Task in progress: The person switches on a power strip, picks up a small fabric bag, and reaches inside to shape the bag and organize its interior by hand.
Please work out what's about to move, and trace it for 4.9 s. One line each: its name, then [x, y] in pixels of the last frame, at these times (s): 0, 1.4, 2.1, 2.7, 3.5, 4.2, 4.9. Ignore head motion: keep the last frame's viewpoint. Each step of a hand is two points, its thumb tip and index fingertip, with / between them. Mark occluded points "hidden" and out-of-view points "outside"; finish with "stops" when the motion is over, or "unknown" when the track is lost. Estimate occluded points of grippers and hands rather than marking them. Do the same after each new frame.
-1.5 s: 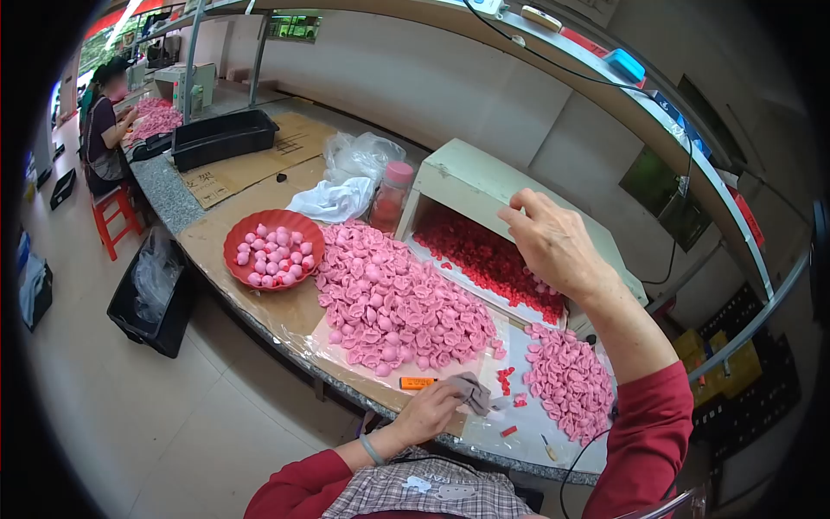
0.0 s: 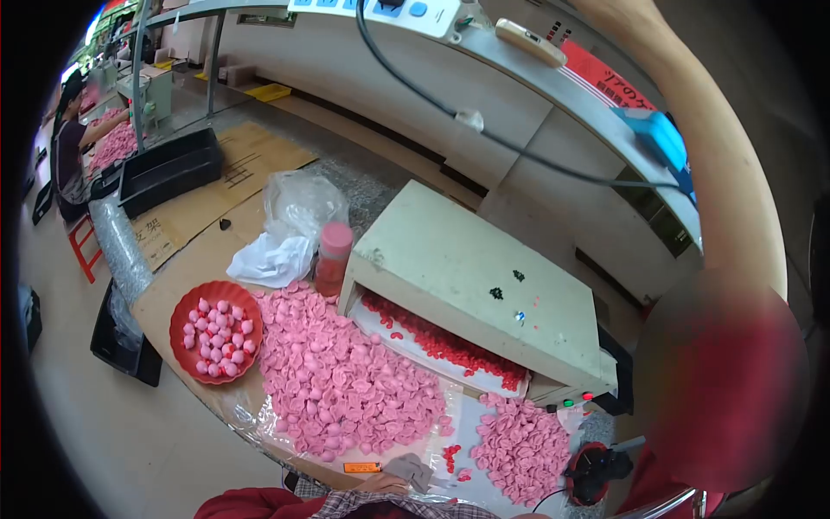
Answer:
small white floral fabric bag: hidden outside [595, 166] [505, 509] outside outside outside
left hand: [399, 496]/[411, 488] [401, 481]/[414, 466] [395, 501]/[406, 488] outside outside outside outside
right hand: outside outside [771, 221]/[765, 198] outside/[593, 511] outside outside outside

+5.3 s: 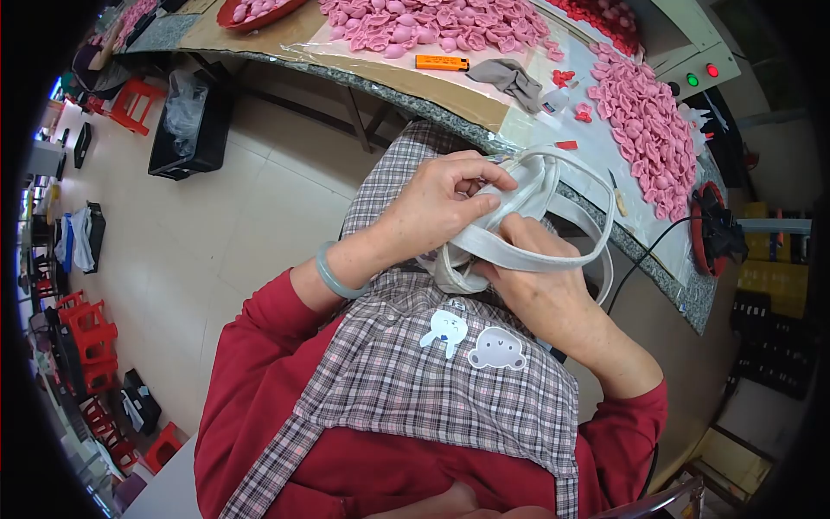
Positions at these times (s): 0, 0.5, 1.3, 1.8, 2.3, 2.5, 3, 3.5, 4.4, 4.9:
small white floral fabric bag: [493, 221] [498, 227] [501, 232] [513, 236] [518, 241] [514, 246] [510, 236] [503, 227] [506, 220] [497, 218]
bunch of crumpled paper and black fabric: hidden hidden hidden hidden hidden hidden hidden [490, 233] [651, 216] [607, 164]
left hand: [492, 203]/[508, 188] [494, 210]/[511, 193] [483, 166]/[492, 155] [488, 210]/[494, 182] [515, 209]/[528, 194] [507, 208]/[526, 192] [504, 192]/[517, 177] [500, 181]/[509, 166] [490, 172]/[503, 159] [471, 167]/[495, 156]
right hand: [486, 270]/[488, 245] [556, 193]/[567, 186] [515, 307]/[517, 300] [508, 293]/[486, 259] [497, 271]/[491, 253] [477, 242]/[470, 230] [473, 236]/[465, 220] [520, 256]/[507, 216] [650, 240]/[659, 218] [617, 199]/[636, 144]

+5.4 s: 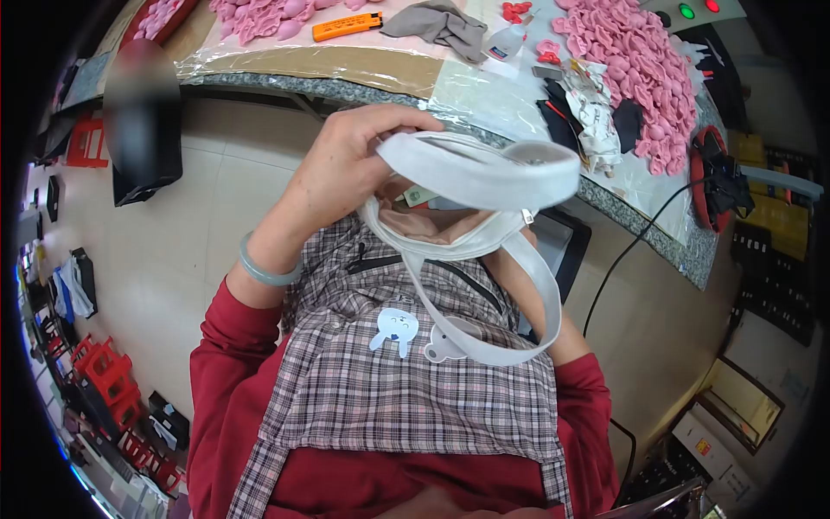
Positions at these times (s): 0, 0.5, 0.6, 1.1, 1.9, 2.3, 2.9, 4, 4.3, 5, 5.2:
small white floral fabric bag: [447, 205] [439, 208] [438, 208] [451, 205] [454, 210] [458, 215] [447, 203] [469, 222] [470, 225] [468, 210] [443, 201]
small pale blue-white spool: hidden hidden [641, 179] [634, 141] [623, 123] stops
left hand: [424, 149]/[435, 129] [432, 155]/[438, 137] [432, 156]/[441, 139] [426, 149]/[436, 134] [452, 156]/[463, 139] [448, 162]/[458, 144] [442, 156]/[446, 137] [457, 164]/[468, 146] [457, 162]/[469, 143] [446, 148]/[466, 124] [425, 257]/[467, 242]
right hand: [470, 225]/[469, 201] [580, 217]/[594, 187] [632, 186]/[650, 161] [630, 153]/[640, 120] [421, 207]/[407, 191] [415, 217]/[408, 196] [420, 220]/[422, 195] [427, 278]/[430, 252] [423, 273]/[421, 242] [423, 223]/[420, 196] [419, 215]/[407, 198]

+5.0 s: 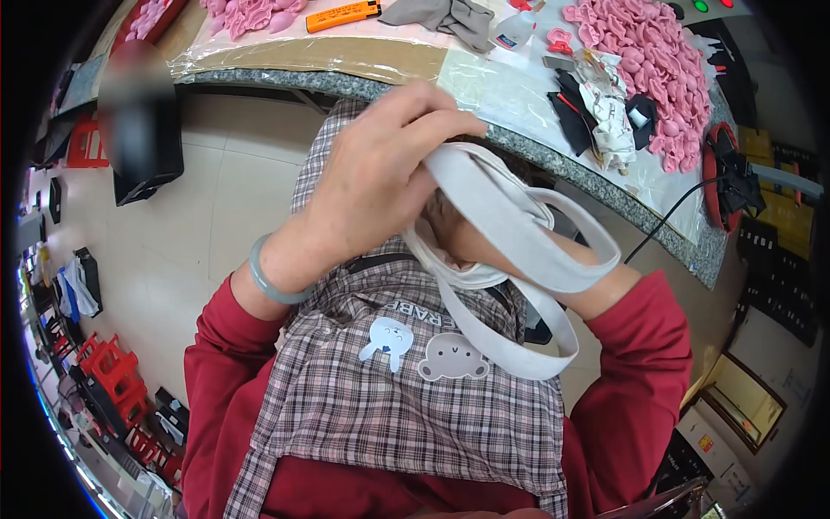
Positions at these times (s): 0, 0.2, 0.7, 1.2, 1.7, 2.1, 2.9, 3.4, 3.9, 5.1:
small white floral fabric bag: [473, 214] [446, 201] [448, 208] [438, 201] [434, 193] [450, 187] [440, 191] [466, 184] [469, 186] [438, 195]
red-tipped glue bottle and lighter bunch: hidden hidden hidden hidden [474, 207] [517, 206] [509, 209] [669, 199] [642, 166] [641, 170]
left hand: [448, 147]/[471, 121] [426, 267]/[472, 253] [424, 292]/[436, 281] [404, 275]/[424, 263] [417, 267]/[426, 255] [413, 257]/[438, 244] [403, 259]/[434, 240] [411, 245]/[433, 231] [418, 247]/[435, 231] [404, 271]/[428, 252]
right hand: [424, 226]/[422, 197] [420, 217]/[407, 198] [423, 203]/[410, 192] [432, 197]/[423, 183] [487, 221]/[446, 174] [508, 242]/[495, 196] [531, 232]/[511, 180] [642, 210]/[645, 176] [623, 175]/[646, 133] [431, 199]/[421, 180]

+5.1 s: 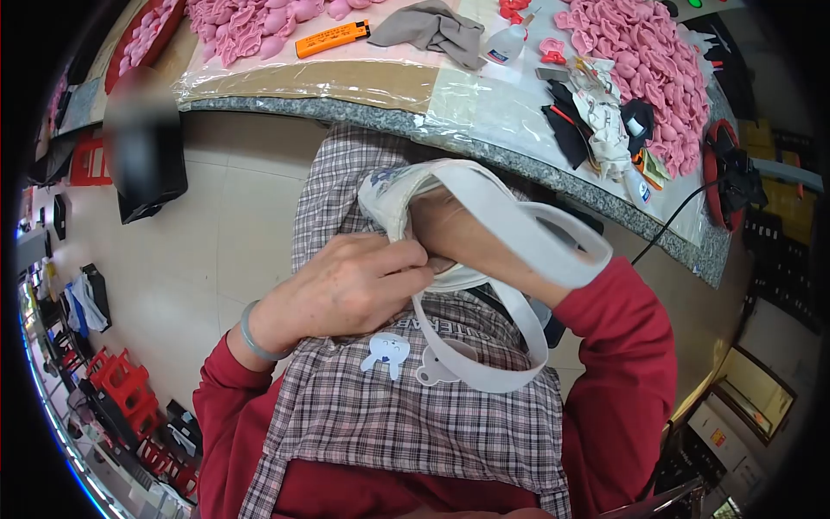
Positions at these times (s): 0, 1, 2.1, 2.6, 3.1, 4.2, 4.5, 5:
small white floral fabric bag: [434, 218] [450, 217] [441, 215] [448, 228] [446, 248] [489, 274] [475, 252] [454, 237]
left hand: [403, 296]/[425, 278] [403, 283]/[432, 265] [407, 285]/[439, 269] [415, 291]/[439, 272] [392, 300]/[412, 283] [440, 215]/[434, 193] [430, 203]/[425, 189] [422, 189]/[420, 167]
right hand: [429, 220]/[418, 200] [457, 242]/[449, 215] [439, 250]/[419, 223] [451, 278]/[431, 254] [456, 292]/[438, 268] [473, 300]/[479, 289] [474, 293]/[478, 275] [429, 269]/[397, 230]

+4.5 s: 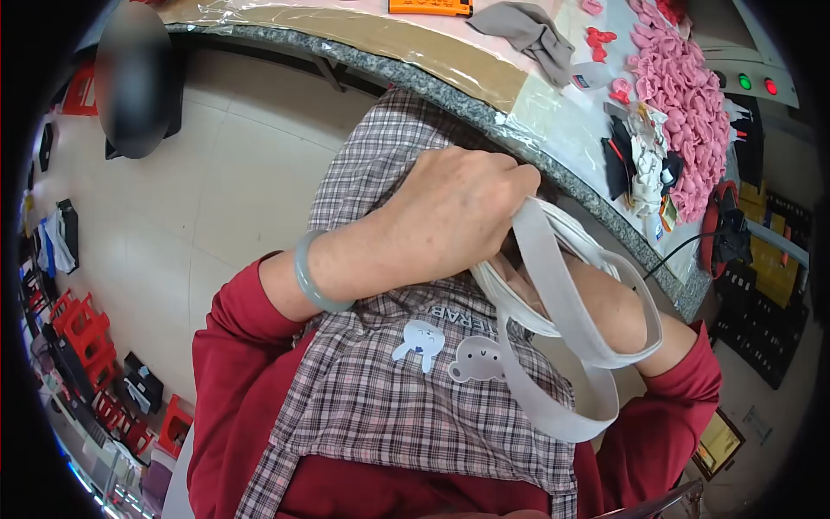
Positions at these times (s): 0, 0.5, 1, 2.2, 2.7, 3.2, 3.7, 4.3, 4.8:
small white floral fabric bag: [532, 259] [527, 245] [524, 242] [538, 243] [527, 244] [536, 247] [526, 244] stops
left hand: [509, 207]/[509, 192] [509, 192]/[512, 170] [514, 191]/[514, 166] [529, 182]/[521, 173] [539, 195]/[530, 177] [543, 202]/[534, 179] [539, 197]/[531, 181] [533, 191]/[524, 174] [538, 196]/[526, 179]
right hand: [516, 296]/[516, 279] [493, 269]/[468, 225] [504, 268]/[477, 220] [497, 261]/[477, 233] [476, 249]/[463, 229] [493, 264]/[487, 250] [469, 263]/[475, 247] [485, 264]/[488, 250] [501, 247]/[476, 224]

